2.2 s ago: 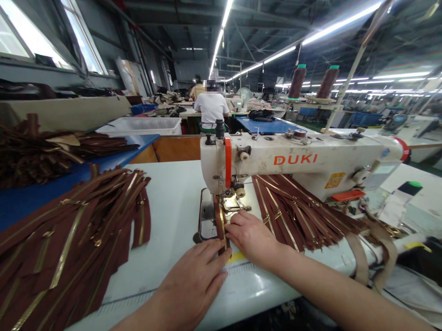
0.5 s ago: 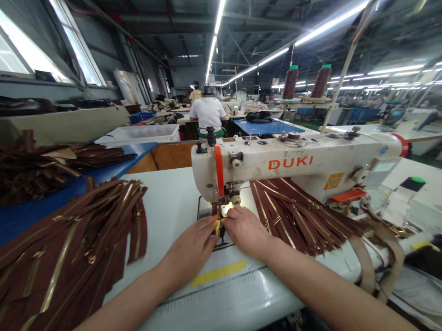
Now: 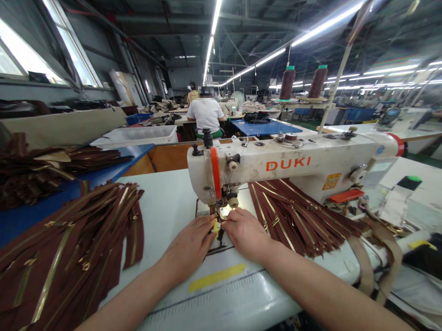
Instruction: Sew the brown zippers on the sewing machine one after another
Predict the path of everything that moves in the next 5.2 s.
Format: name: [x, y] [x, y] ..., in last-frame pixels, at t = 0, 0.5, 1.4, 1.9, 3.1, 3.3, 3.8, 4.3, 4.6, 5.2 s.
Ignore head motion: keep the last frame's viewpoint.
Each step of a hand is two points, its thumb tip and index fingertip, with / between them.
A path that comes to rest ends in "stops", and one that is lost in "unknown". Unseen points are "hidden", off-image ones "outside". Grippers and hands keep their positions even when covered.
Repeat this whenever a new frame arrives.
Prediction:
brown zipper with gold teeth: [213, 211] [212, 210] [200, 259] [182, 325] [211, 243] [211, 244] [209, 246] [210, 246] [210, 247] [226, 293]
right hand: [224, 228]/[225, 232] [225, 227]/[226, 234] [238, 286]/[229, 280] [223, 273]/[232, 273] [221, 240]/[217, 244] [219, 240]/[217, 244] [222, 236]/[221, 243] [222, 236]/[222, 243] [223, 236]/[222, 242] [222, 229]/[220, 234]

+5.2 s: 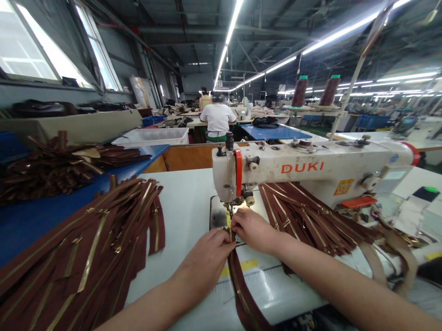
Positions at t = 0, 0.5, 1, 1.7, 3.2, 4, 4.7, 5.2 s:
brown zipper with gold teeth: [239, 285] [234, 282] [233, 281] [234, 280] [233, 271] [236, 269] [238, 263] [239, 257]
left hand: [226, 250]/[237, 250] [221, 255]/[237, 246] [220, 253]/[236, 245] [222, 240]/[234, 231] [227, 231]/[236, 225] [227, 231]/[235, 225] [244, 305]/[252, 282] [246, 294]/[254, 278]
right hand: [235, 226]/[233, 231] [235, 224]/[233, 230] [236, 225]/[234, 230] [237, 242]/[236, 247] [236, 235]/[237, 239] [237, 230]/[235, 233] [252, 261]/[247, 272] [251, 260]/[247, 272]

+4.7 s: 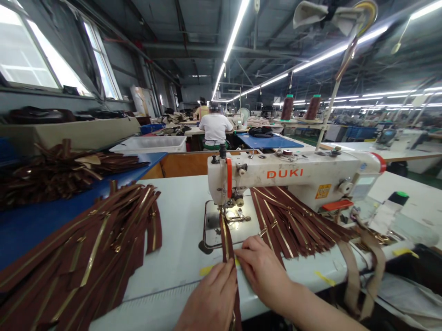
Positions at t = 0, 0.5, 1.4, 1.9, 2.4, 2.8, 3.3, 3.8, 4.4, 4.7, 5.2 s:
brown zipper with gold teeth: [229, 260] [230, 255] [232, 263] [233, 274] [233, 278] [233, 278] [232, 276] [230, 272] [227, 259] [224, 257] [223, 259]
left hand: [233, 296]/[242, 277] [236, 287]/[243, 274] [228, 279]/[244, 271] [225, 256]/[237, 256] [227, 257]/[238, 254] [226, 258]/[238, 253] [225, 263]/[238, 254] [225, 261]/[235, 250] [225, 237]/[231, 230] stops
right hand: [241, 257]/[237, 268] [241, 257]/[237, 268] [237, 268]/[236, 269] [241, 265]/[237, 262] [240, 264]/[238, 267] [240, 264]/[235, 264] [240, 266]/[237, 267] [239, 263]/[235, 262] [234, 235]/[232, 236] [233, 230]/[230, 228] [234, 229]/[231, 231]

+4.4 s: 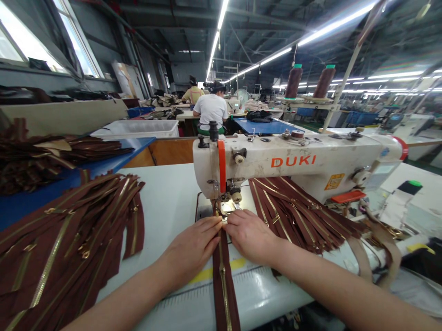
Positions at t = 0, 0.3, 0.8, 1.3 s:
brown zipper with gold teeth: [222, 262] [218, 259] [216, 262] [173, 283]
left hand: [218, 237]/[225, 227] [217, 236]/[223, 226] [220, 234]/[225, 225] outside/[184, 290]
right hand: [229, 233]/[227, 234] [229, 227]/[225, 225] [230, 226]/[226, 228] [231, 232]/[224, 235]

